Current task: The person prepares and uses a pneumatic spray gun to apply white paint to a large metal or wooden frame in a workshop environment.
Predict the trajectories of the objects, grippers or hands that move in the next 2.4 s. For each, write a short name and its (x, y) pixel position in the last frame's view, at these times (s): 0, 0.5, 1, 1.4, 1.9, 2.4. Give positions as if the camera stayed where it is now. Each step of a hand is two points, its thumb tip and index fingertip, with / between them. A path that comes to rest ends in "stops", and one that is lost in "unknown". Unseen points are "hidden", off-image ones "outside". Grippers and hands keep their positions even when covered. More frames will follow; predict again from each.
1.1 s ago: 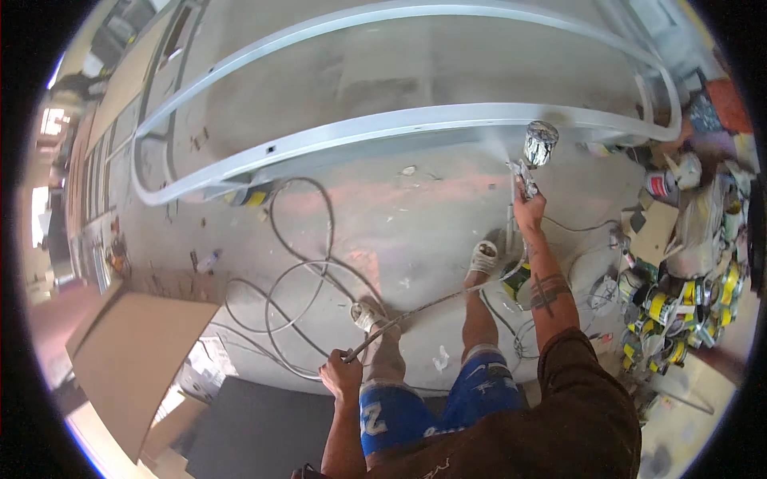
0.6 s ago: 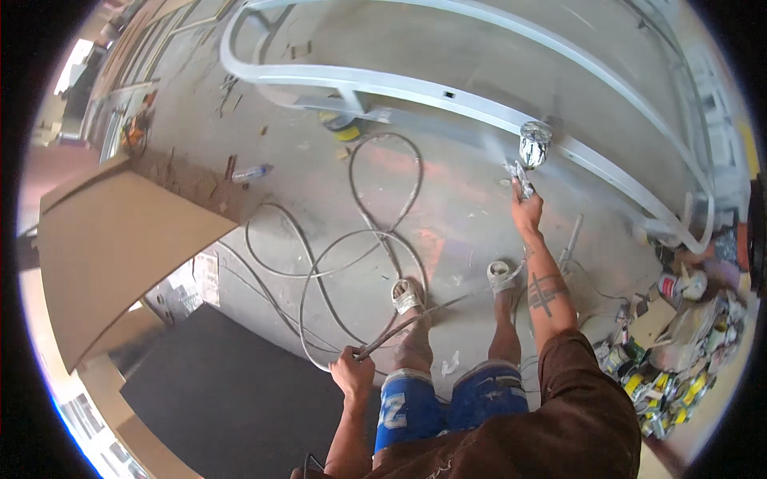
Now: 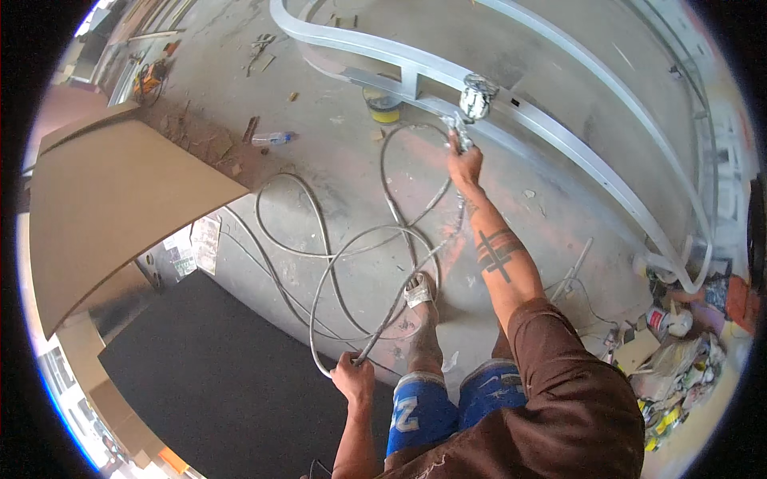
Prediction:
paint-stained metal spray gun with cup: (469, 116) (524, 155) (614, 232) (646, 269) (665, 297) (649, 278)
long gray air hose: (366, 249) (386, 249) (439, 263) (492, 272) (526, 280) (525, 278)
left hand: (357, 357)/(356, 356) (371, 354)/(368, 356) (429, 357)/(422, 359) (483, 362)/(479, 360) (525, 353)/(518, 351) (519, 345)/(512, 345)
right hand: (447, 134)/(453, 143) (506, 166)/(507, 172) (602, 234)/(595, 238) (638, 267)/(630, 270) (659, 291)/(652, 295) (642, 282)/(635, 284)

